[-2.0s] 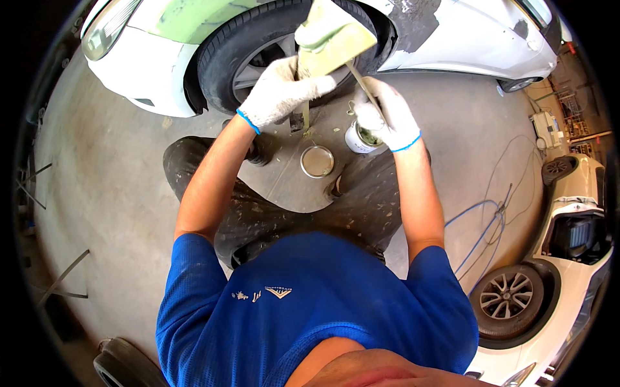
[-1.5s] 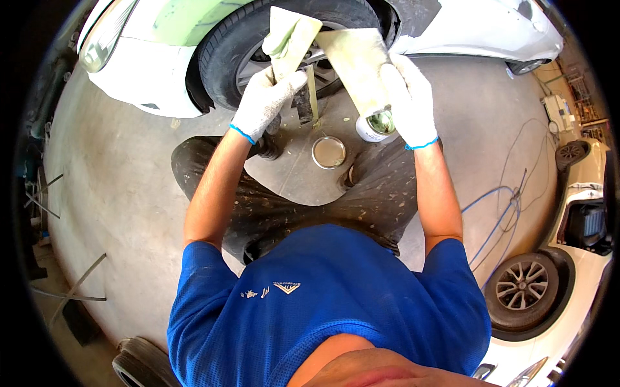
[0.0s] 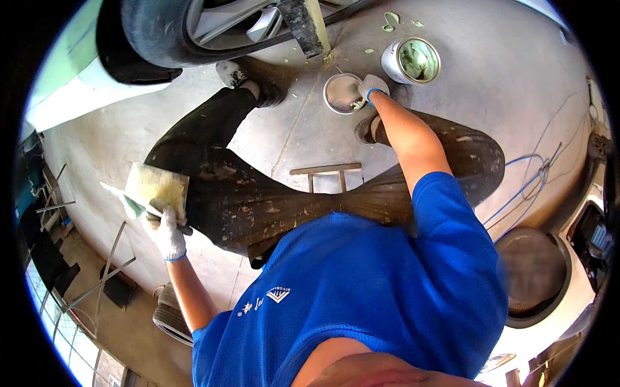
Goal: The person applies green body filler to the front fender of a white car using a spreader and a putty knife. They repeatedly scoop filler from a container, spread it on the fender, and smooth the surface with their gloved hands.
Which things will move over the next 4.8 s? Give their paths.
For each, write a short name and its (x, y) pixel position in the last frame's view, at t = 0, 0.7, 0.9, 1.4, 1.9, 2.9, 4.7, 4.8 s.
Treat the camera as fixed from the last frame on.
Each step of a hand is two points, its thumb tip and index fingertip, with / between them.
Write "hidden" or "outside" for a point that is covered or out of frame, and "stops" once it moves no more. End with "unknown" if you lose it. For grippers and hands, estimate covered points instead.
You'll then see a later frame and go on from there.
triangular putty knife: (131, 200) (122, 199) (124, 194) (130, 181) (125, 191) (123, 176) (138, 158) (143, 160)
wide rectangular spreader: (159, 190) (155, 185) (157, 181) (160, 171) (157, 181) (156, 168) (184, 161) (190, 161)
round filler can lid: (344, 93) (351, 61) (382, 33) (421, 55) (419, 50) (422, 57) (450, 64) (450, 64)
left hand: (168, 202)/(168, 210) (158, 198)/(161, 208) (161, 194)/(163, 202) (164, 187)/(164, 186) (163, 194)/(163, 200) (160, 182)/(158, 185) (176, 168)/(179, 183) (181, 169)/(183, 182)
right hand: (360, 85)/(365, 84) (364, 47)/(365, 43) (394, 25)/(393, 19) (420, 70)/(417, 61) (417, 56)/(421, 23) (384, 64)/(387, 60) (432, 119)/(431, 118) (434, 115)/(432, 113)

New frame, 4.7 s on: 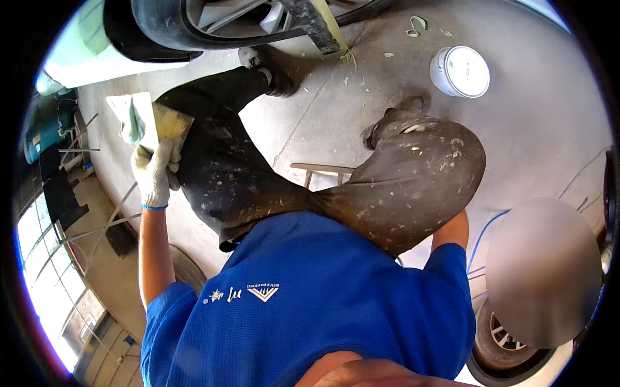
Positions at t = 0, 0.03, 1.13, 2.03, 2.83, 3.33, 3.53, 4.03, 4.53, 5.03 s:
triangular putty knife: (135, 120) (137, 122) (230, 30) (233, 31) (236, 34) (233, 36) (238, 28) (247, 32) (237, 36) (190, 118)
wide rectangular spreader: (172, 130) (176, 130) (190, 50) (191, 47) (193, 47) (189, 51) (193, 44) (198, 46) (188, 59) (249, 128)
white hardener tube: hidden hidden (296, 45) (290, 52) (296, 49) (297, 39) outside (465, 91) (395, 67) (395, 67)
left hand: (163, 134)/(165, 148) (166, 135)/(168, 148) (245, 64)/(242, 61) (247, 68)/(243, 63) (248, 67)/(244, 63) (245, 69)/(242, 67) (248, 65)/(247, 65) (253, 72)/(250, 71) (248, 90)/(251, 81) (212, 175)/(212, 152)
right hand: (451, 136)/(451, 136) (454, 132)/(452, 131) (261, 30)/(269, 40) (246, 39)/(267, 52) (255, 31)/(272, 41) (269, 9)/(284, 21) outside (467, 79)/(468, 86) (456, 1)/(440, 2) (243, 70)/(238, 47)

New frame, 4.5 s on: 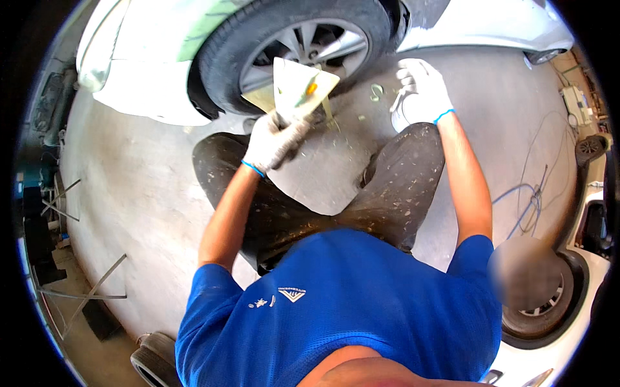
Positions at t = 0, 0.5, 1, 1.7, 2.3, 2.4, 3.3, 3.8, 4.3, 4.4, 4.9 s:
triangular putty knife: (298, 89) (292, 119) (259, 80) (256, 95) (254, 92) (256, 85) (261, 93) (274, 92) (271, 75) (270, 88) (282, 86)
wide rectangular spreader: (260, 98) (319, 138) (279, 118) (347, 26) (284, 50) (261, 89) (291, 54) (272, 89) (268, 101) (272, 107) (301, 59)
left hand: (305, 124)/(301, 122) (296, 164)/(291, 153) (255, 106)/(242, 74) (281, 135)/(276, 132) (281, 130)/(274, 113) (281, 131)/(274, 110) (290, 136)/(283, 110) (297, 137)/(291, 113) (292, 134)/(287, 111) (293, 134)/(288, 112) (298, 139)/(293, 115)
right hand: (409, 65)/(400, 69) (314, 105)/(305, 94) (291, 103)/(278, 86) (368, 46)/(366, 32) (322, 71)/(301, 57) (304, 97)/(279, 83) (329, 76)/(308, 61) (318, 88)/(292, 79) (314, 104)/(291, 94) (317, 103)/(294, 90) (325, 69)/(305, 58)

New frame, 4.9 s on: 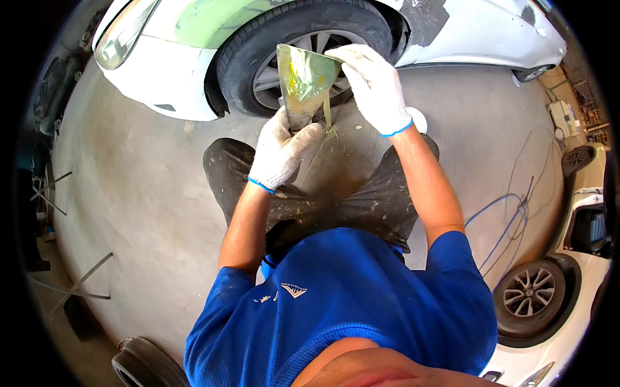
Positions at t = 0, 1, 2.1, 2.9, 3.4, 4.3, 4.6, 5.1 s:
triangular putty knife: (304, 80) (294, 84) (291, 72) (273, 71) (295, 89) (293, 79) (297, 81) (281, 74)
wide rectangular spreader: (327, 56) (325, 56) (291, 93) (349, 69) (328, 81) (314, 88) (303, 76) (338, 78)
left hand: (315, 129)/(310, 108) (310, 129)/(303, 109) (309, 123)/(303, 102) (295, 111)/(280, 96) (292, 128)/(289, 94) (310, 121)/(300, 102) (314, 127)/(308, 106) (292, 111)/(284, 93)
right hand: (347, 68)/(332, 56) (358, 64)/(343, 51) (334, 97)/(317, 84) (366, 69)/(361, 58) (347, 76)/(331, 58) (336, 92)/(325, 78) (341, 77)/(324, 67) (355, 77)/(349, 63)

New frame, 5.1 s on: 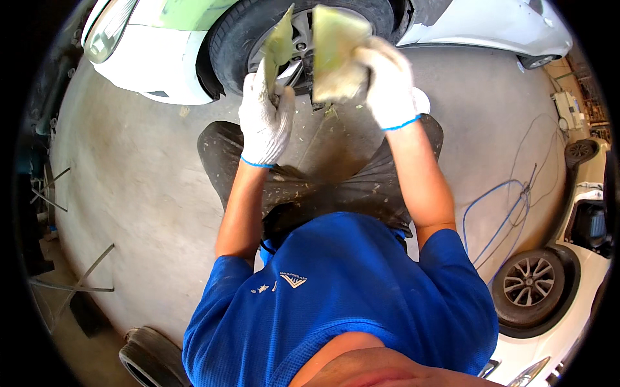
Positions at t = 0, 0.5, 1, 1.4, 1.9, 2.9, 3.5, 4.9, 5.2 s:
triangular putty knife: (277, 50) (303, 74) (295, 71) (296, 60) (302, 63) (309, 78) (294, 60) (301, 55) (289, 58)
wide rectangular spreader: (339, 54) (343, 53) (331, 48) (310, 38) (333, 34) (338, 34) (311, 37) (319, 21) (311, 37)
left hand: (290, 89)/(280, 70) (293, 110)/(289, 82) (308, 110)/(296, 95) (316, 108)/(304, 89) (318, 112)/(310, 88) (314, 118)/(305, 110) (310, 109)/(299, 86) (315, 113)/(306, 87) (306, 109)/(297, 83)
right hand: (358, 53)/(351, 38) (367, 48)/(356, 31) (351, 54)/(342, 42) (338, 65)/(324, 49) (358, 37)/(346, 25) (358, 44)/(353, 36) (334, 66)/(318, 52) (348, 36)/(335, 25) (353, 56)/(338, 42)

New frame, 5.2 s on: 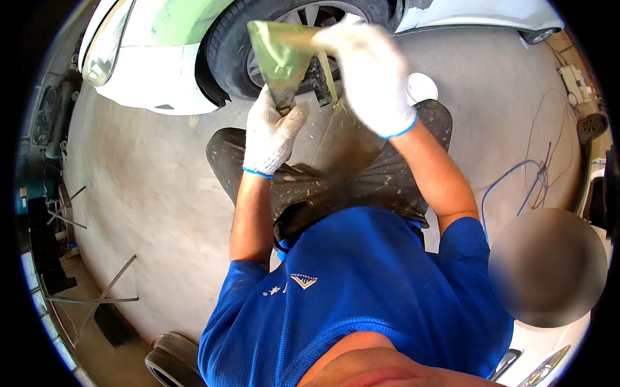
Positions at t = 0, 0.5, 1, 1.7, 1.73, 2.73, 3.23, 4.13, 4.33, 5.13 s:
triangular putty knife: (281, 60) (297, 59) (294, 43) (301, 57) (300, 56) (315, 68) (293, 55) (298, 51) (301, 54) (299, 67)
wide rectangular spreader: (295, 37) (303, 43) (292, 65) (318, 25) (328, 29) (351, 15) (301, 72) (334, 72) (328, 75) (333, 43)
left hand: (305, 108)/(294, 83) (318, 109)/(306, 87) (315, 105)/(306, 82) (321, 111)/(313, 88) (320, 109)/(311, 87) (321, 103)/(312, 100) (316, 102)/(306, 80) (289, 90)/(285, 52) (285, 92)/(285, 52) (312, 106)/(301, 95)
right hand: (342, 49)/(323, 37) (343, 50)/(326, 39) (334, 69)/(317, 59) (350, 29)/(337, 18) (355, 30)/(343, 19) (372, 27)/(366, 18) (336, 72)/(322, 61) (349, 60)/(340, 50) (341, 56)/(320, 46) (355, 44)/(341, 33)

